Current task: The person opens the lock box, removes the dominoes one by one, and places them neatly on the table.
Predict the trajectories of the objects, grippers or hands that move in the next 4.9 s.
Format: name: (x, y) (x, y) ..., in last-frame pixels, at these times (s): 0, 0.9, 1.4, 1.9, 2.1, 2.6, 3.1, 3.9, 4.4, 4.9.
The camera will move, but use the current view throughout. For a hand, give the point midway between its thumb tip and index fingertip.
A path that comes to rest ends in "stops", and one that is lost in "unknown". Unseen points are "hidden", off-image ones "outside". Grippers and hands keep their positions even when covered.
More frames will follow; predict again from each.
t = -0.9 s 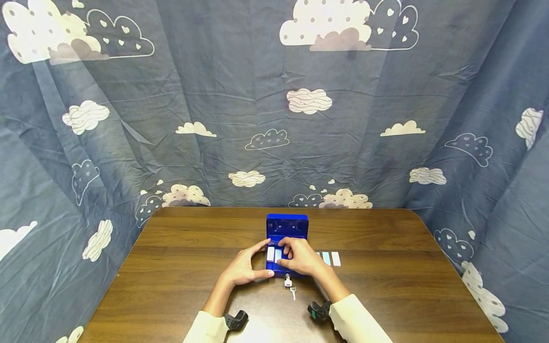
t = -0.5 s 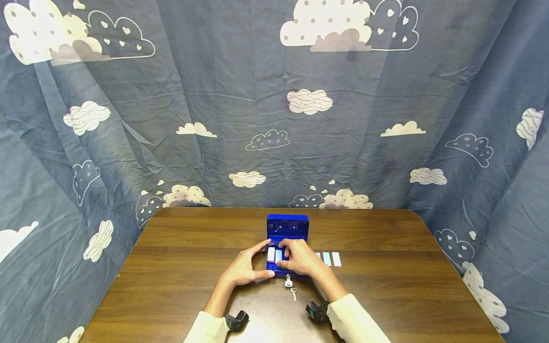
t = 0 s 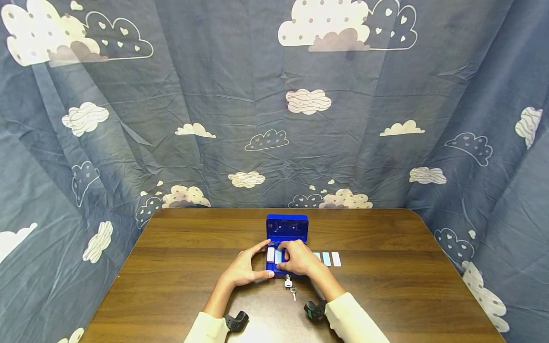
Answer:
light blue domino: (278, 256) (280, 256) (283, 256) (285, 255) (285, 254) (290, 253) (295, 252) (303, 252) (311, 251) (318, 252)
right hand: (286, 257) (288, 256) (291, 256) (293, 254) (294, 254) (297, 253) (303, 251) (311, 252) (319, 251) (326, 253)

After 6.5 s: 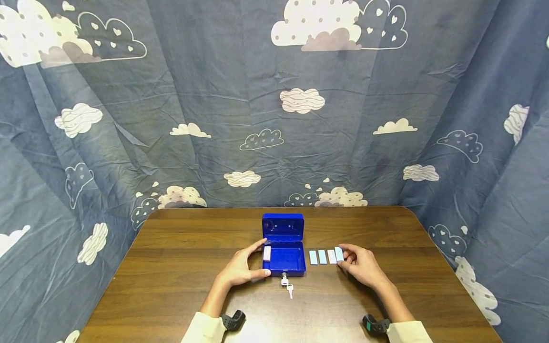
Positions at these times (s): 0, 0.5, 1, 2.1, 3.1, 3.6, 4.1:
right hand: (346, 253) (348, 255) (349, 255) (330, 245) (302, 240) (292, 243) (283, 248)

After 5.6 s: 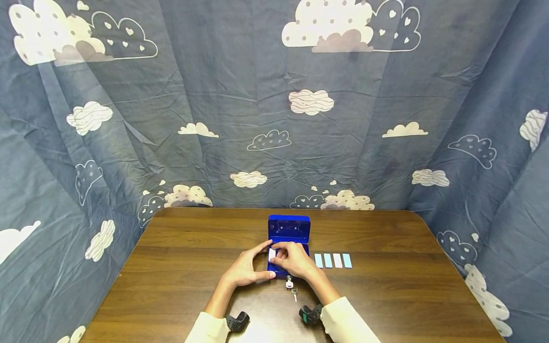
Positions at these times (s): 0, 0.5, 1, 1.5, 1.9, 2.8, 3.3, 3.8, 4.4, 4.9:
white domino: (272, 254) (272, 255) (272, 257) (272, 256) (272, 257) (276, 255) (282, 253) (289, 252) (302, 249) (315, 250)
right hand: (280, 253) (280, 255) (280, 256) (280, 256) (280, 257) (284, 256) (289, 254) (296, 253) (309, 251) (323, 252)

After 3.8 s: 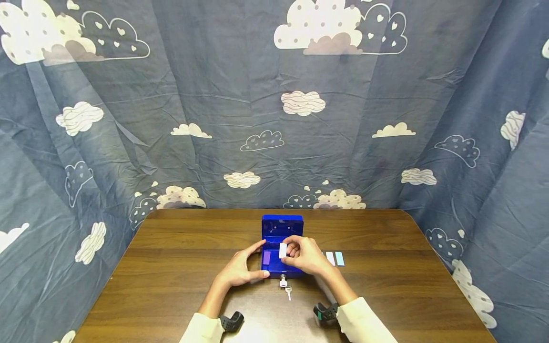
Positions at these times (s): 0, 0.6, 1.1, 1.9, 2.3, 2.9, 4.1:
white domino: (283, 251) (295, 248) (309, 249) (325, 248) (333, 249) (343, 251) (349, 258)
right hand: (290, 252) (303, 250) (316, 251) (332, 249) (340, 249) (350, 250) (356, 257)

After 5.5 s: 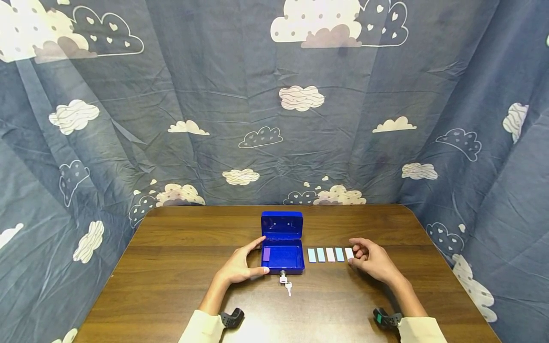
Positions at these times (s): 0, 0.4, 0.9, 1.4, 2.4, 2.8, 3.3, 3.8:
right hand: (356, 249) (348, 247) (336, 246) (325, 243) (302, 241) (296, 241) (289, 243) (283, 245)

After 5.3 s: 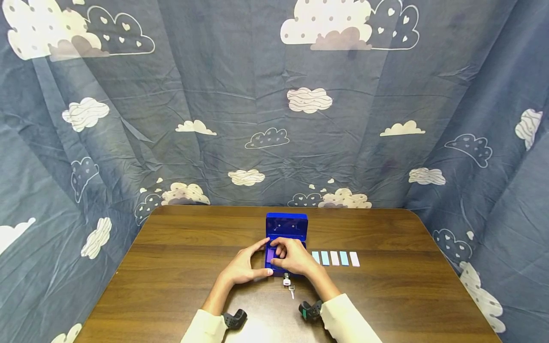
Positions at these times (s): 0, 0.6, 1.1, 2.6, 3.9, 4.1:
purple domino: (270, 255) (271, 255) (271, 255) (276, 255) (299, 246) (304, 246)
right hand: (280, 253) (278, 255) (278, 256) (283, 256) (306, 247) (311, 246)

